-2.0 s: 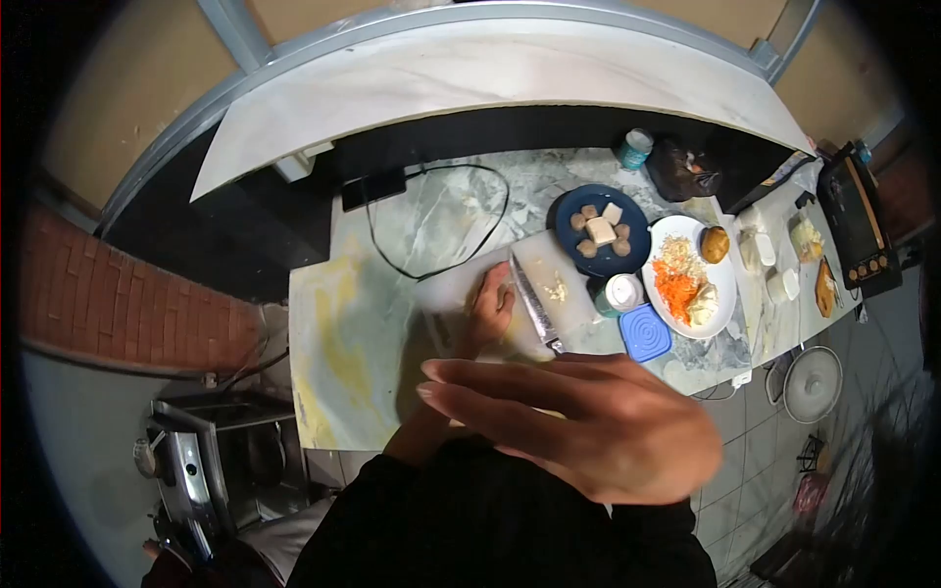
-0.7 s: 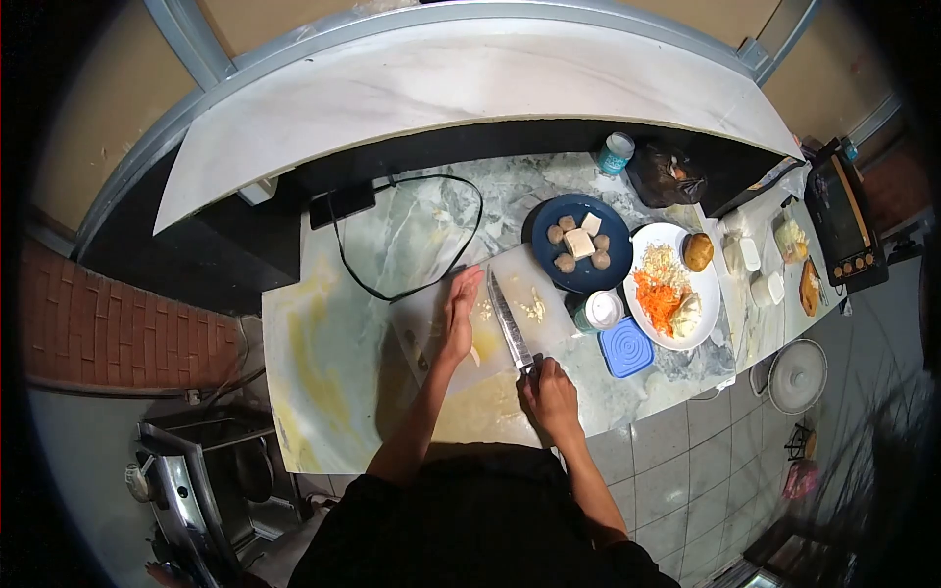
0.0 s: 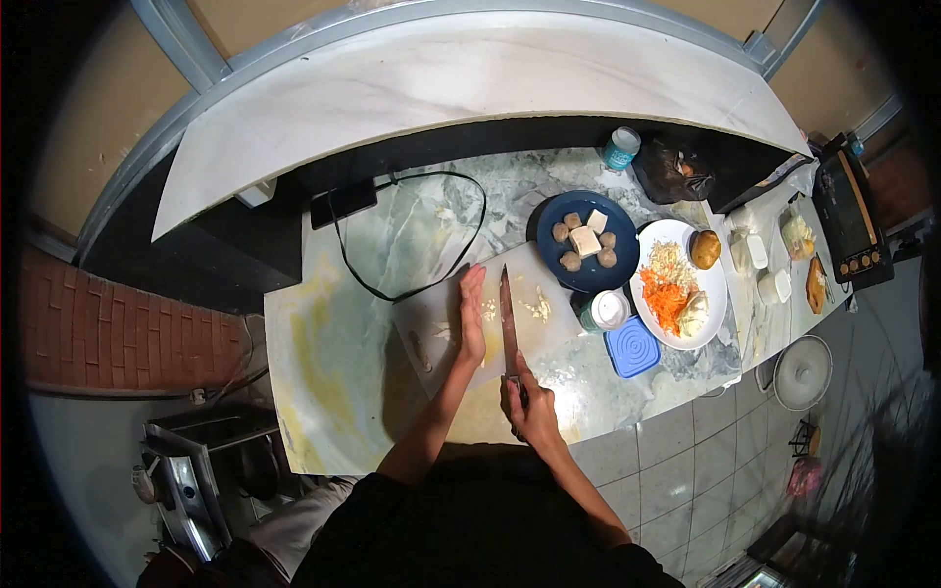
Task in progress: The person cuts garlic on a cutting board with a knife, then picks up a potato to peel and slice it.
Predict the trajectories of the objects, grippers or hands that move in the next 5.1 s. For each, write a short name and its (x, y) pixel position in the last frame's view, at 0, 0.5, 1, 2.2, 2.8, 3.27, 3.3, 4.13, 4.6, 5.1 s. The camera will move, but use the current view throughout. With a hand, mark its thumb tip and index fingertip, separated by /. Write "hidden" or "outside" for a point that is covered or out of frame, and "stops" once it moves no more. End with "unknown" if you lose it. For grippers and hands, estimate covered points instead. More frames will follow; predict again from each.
kitchen knife with black handle: (512, 350) (507, 361) (498, 361) (690, 324) (684, 325) (626, 337) (613, 337) (535, 354) (549, 353) (554, 352)
small pile of chopped garlic: (490, 309) (490, 309) (485, 310) (678, 263) hidden hidden hidden hidden hidden hidden
pale garlic sliver: (443, 331) (443, 331) (443, 331) (443, 331) (443, 331) (443, 331) (443, 331) (481, 331) (504, 331) (526, 305)
left hand: (461, 291)/(473, 265) (459, 293)/(468, 268) (459, 296)/(467, 268) (683, 250)/(677, 228) (634, 268)/(636, 254) (453, 317)/(461, 320) (450, 320)/(458, 321) (467, 363)/(469, 342) (509, 338)/(512, 325) (519, 309)/(519, 303)
right hand: (512, 384)/(520, 352) (508, 394)/(518, 362) (501, 398)/(510, 364) (671, 356)/(688, 330) (674, 351)/(695, 327) (615, 363)/(619, 355) (603, 365)/(608, 359) (534, 377)/(541, 384) (544, 372)/(551, 389) (546, 371)/(552, 389)

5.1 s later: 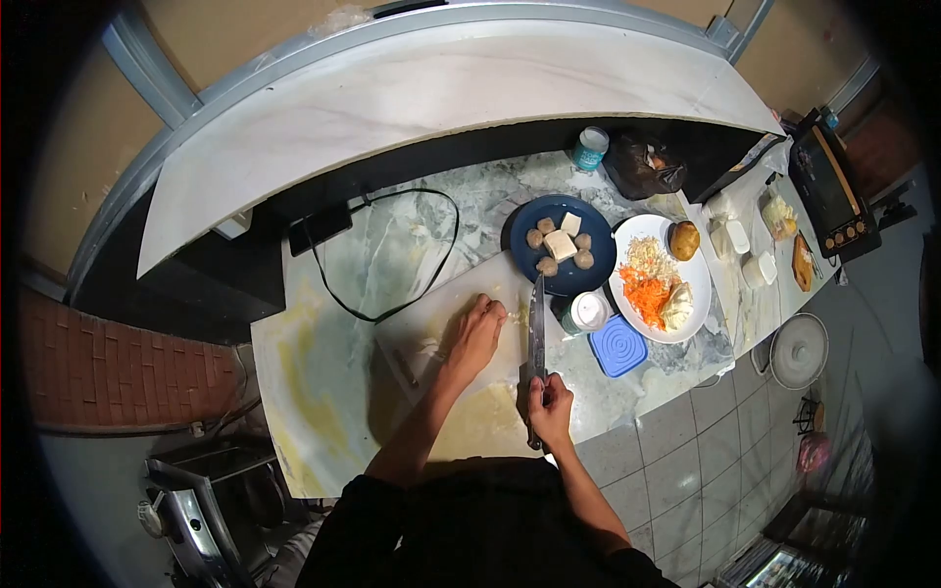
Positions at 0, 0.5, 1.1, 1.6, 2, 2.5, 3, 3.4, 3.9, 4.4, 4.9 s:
kitchen knife with black handle: (538, 359) (531, 358) (529, 359) (516, 364) (511, 360) (509, 355) (501, 346) (494, 343) (491, 346) (491, 347) (500, 352)
pale garlic sliver: (507, 315) (467, 329) (480, 328) stops
left hand: (499, 319)/(499, 313) (465, 330)/(463, 327) (457, 335)/(456, 332) (469, 338)/(467, 326) (479, 333)/(479, 325) stops
right hand: (532, 378)/(540, 395) (528, 379)/(536, 394) (528, 379)/(536, 394) (520, 385)/(524, 388) (517, 386)/(520, 379) (515, 387)/(517, 367) (509, 392)/(512, 344) (506, 395)/(504, 345) (506, 397)/(503, 348) (503, 394)/(503, 349) (524, 398)/(511, 355)

